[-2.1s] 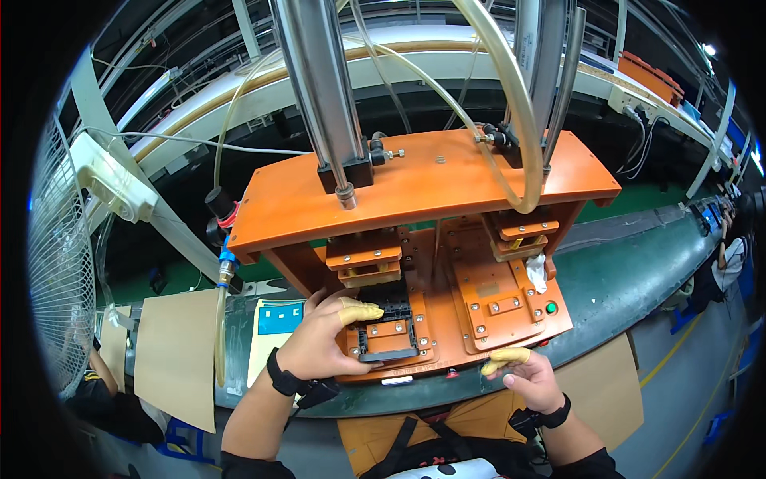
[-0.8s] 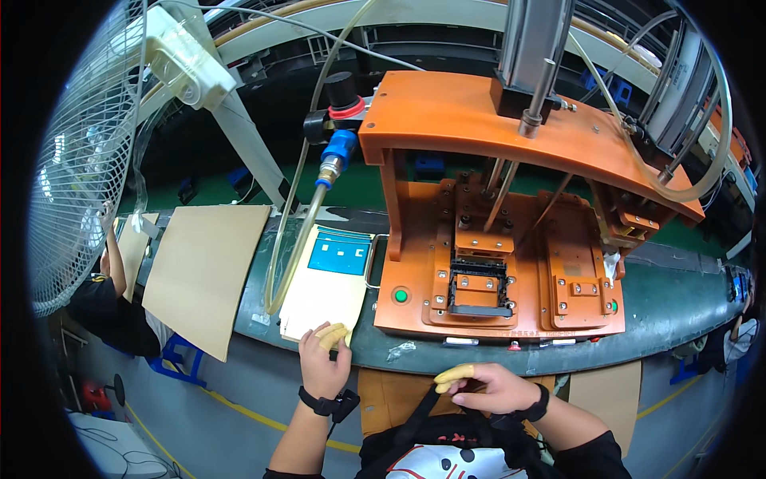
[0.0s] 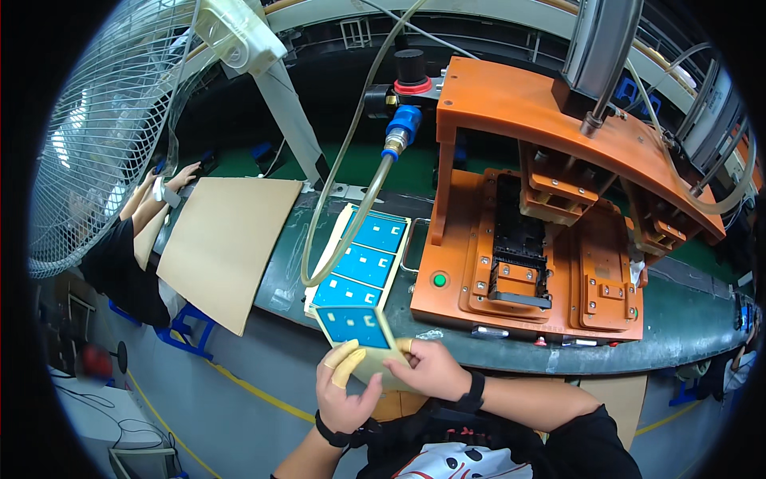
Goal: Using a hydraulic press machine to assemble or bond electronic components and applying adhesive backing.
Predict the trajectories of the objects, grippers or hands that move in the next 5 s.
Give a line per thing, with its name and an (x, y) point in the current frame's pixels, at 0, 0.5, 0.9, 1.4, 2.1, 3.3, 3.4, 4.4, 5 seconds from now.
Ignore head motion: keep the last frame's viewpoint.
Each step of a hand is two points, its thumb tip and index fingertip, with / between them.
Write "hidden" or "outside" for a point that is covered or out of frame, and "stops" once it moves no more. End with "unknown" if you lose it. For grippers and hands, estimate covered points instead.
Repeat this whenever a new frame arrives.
black plastic phone frame: (519, 249) (519, 249) (519, 249) (519, 249) (522, 259) (672, 306) (670, 294) hidden hidden
blue adhesive film: (353, 326) (432, 356) (456, 364) (469, 370) (487, 368) (491, 260) (489, 256) (471, 247) (511, 246)
pale yellow backing sheet: (373, 357) (468, 376) (588, 417) hidden hidden hidden hidden hidden hidden
left hand: (376, 377)/(364, 357) (398, 375)/(399, 366) (410, 359)/(409, 349) (429, 365)/(428, 354) (448, 360)/(453, 347) (475, 210)/(477, 198) (476, 209)/(477, 195) (461, 210)/(461, 193) (472, 266)/(475, 231)
right hand: (389, 363)/(384, 354) (476, 397)/(472, 386) (577, 431)/(579, 423) (541, 451)/(525, 451) (531, 337)/(548, 306) (670, 355)/(669, 349) (671, 345)/(669, 340) (630, 229)/(623, 232) (629, 324)/(633, 303)

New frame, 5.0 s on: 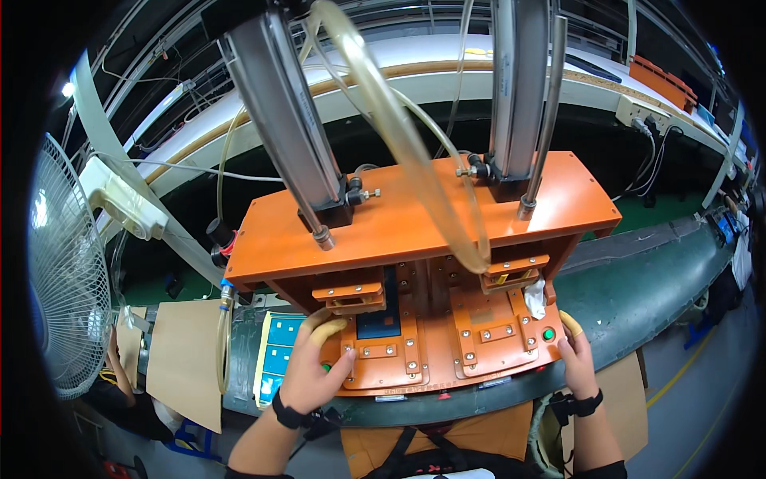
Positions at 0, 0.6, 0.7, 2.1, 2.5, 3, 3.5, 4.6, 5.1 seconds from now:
left hand: (347, 352)/(339, 323) (317, 375)/(312, 351) (315, 376)/(313, 350) stops
right hand: (561, 337)/(563, 313) (568, 333)/(559, 309) (569, 334)/(561, 311) (589, 326)/(600, 296) (581, 330)/(597, 306) (584, 324)/(595, 298) (570, 329)/(586, 306) (570, 336)/(570, 314) (569, 326)/(578, 300)

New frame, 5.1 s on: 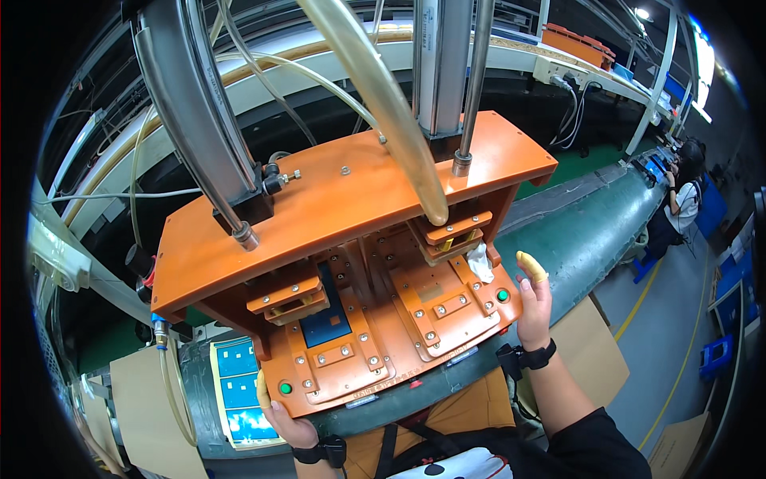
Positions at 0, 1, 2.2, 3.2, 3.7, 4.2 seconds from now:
right hand: (523, 283)/(524, 257) (521, 294)/(515, 274) (523, 292)/(512, 275) (506, 225)/(504, 217) (488, 187)/(494, 179) (495, 181)/(506, 178)

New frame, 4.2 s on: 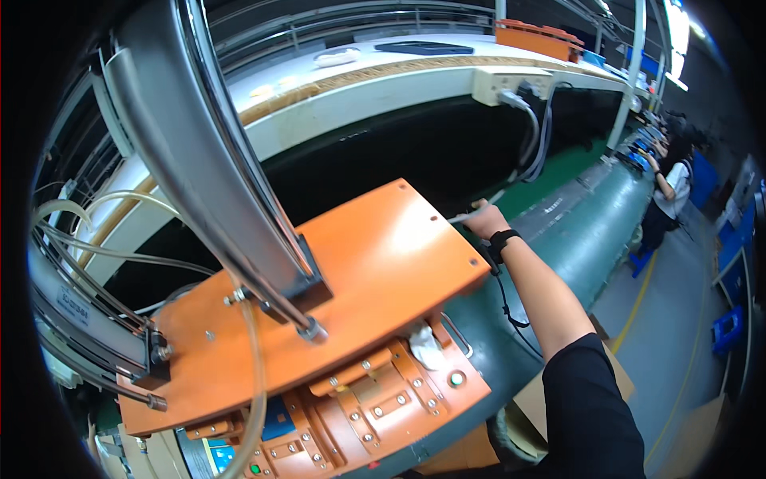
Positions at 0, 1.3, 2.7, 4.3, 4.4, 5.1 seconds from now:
black plastic phone frame: hidden outside (277, 449) stops
left hand: outside/(247, 454) outside outside/(245, 452) outside outside outside
right hand: (457, 220)/(471, 211) outside outside/(384, 475) outside outside outside

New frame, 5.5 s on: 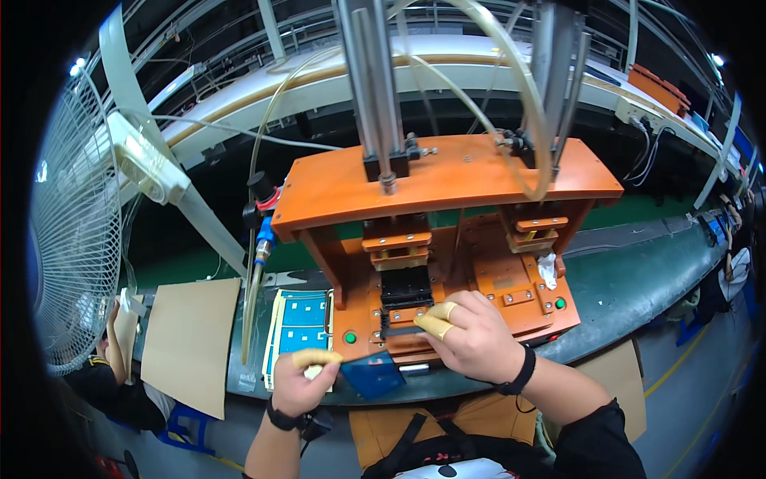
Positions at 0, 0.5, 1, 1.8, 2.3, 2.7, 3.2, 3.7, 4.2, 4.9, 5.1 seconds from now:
black plastic phone frame: (407, 299) (564, 325) (583, 243) hidden hidden hidden hidden hidden hidden hidden hidden
blue adhesive film: (372, 375) (403, 323) (390, 296) (397, 296) (404, 292) (403, 288) (403, 288) (403, 288) (403, 288) hidden hidden
black plastic phone frame: hidden hidden hidden hidden hidden hidden hidden (606, 328) (455, 344) (404, 308) (405, 307)
left hand: (335, 367)/(337, 362) (380, 286)/(378, 266) (357, 262)/(353, 245) (372, 248)/(365, 229) (365, 295)/(361, 272) (374, 337)/(355, 307) (372, 346)/(351, 310) (390, 359)/(359, 318) (437, 431)/(448, 390) (377, 349)/(392, 301) (383, 351)/(396, 302)
right hand: (429, 336)/(425, 322) (633, 306)/(622, 298) (609, 261)/(603, 260) (544, 209)/(555, 204) (549, 218)/(556, 213) (553, 215)/(559, 206) (577, 215)/(583, 220) (600, 390)/(570, 338) (496, 407)/(432, 386) (507, 402)/(470, 375) (507, 401)/(471, 376)

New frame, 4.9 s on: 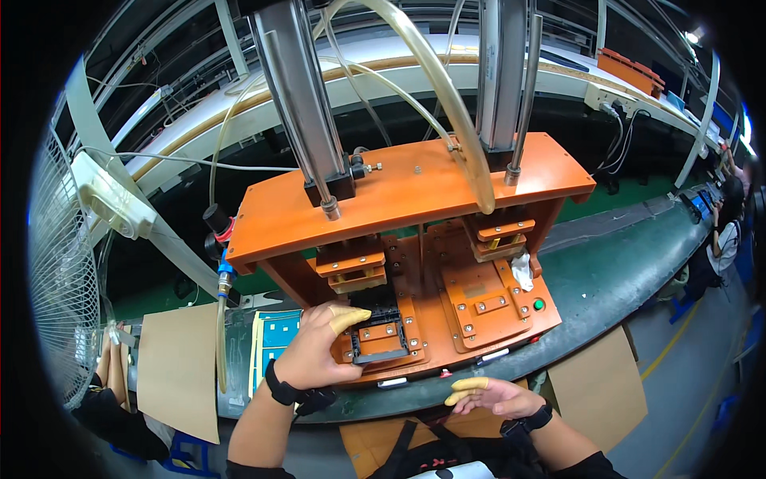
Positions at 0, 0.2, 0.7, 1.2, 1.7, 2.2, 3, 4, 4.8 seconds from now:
black plastic phone frame: (378, 326) (379, 325) (378, 328) (378, 328) (378, 328) (378, 328) (435, 353) (564, 228) hidden
blue adhesive film: (270, 358) (270, 358) (270, 358) (270, 358) (275, 359) (191, 364) (368, 406) (370, 303) (379, 301)
left hand: (356, 367)/(366, 318) (362, 369)/(370, 319) (339, 393)/(327, 362) (303, 376)/(292, 360) (314, 375)/(305, 365) (183, 383)/(189, 377) (342, 366)/(350, 359) (336, 278)/(331, 258) (353, 292)/(348, 272)
right hand: (495, 411)/(456, 386) (495, 410)/(457, 386) (458, 422)/(426, 401) (371, 447)/(347, 419) (343, 436)/(328, 413) (338, 438)/(313, 410) (518, 353)/(510, 340) (573, 236)/(566, 234) (548, 249)/(541, 249)

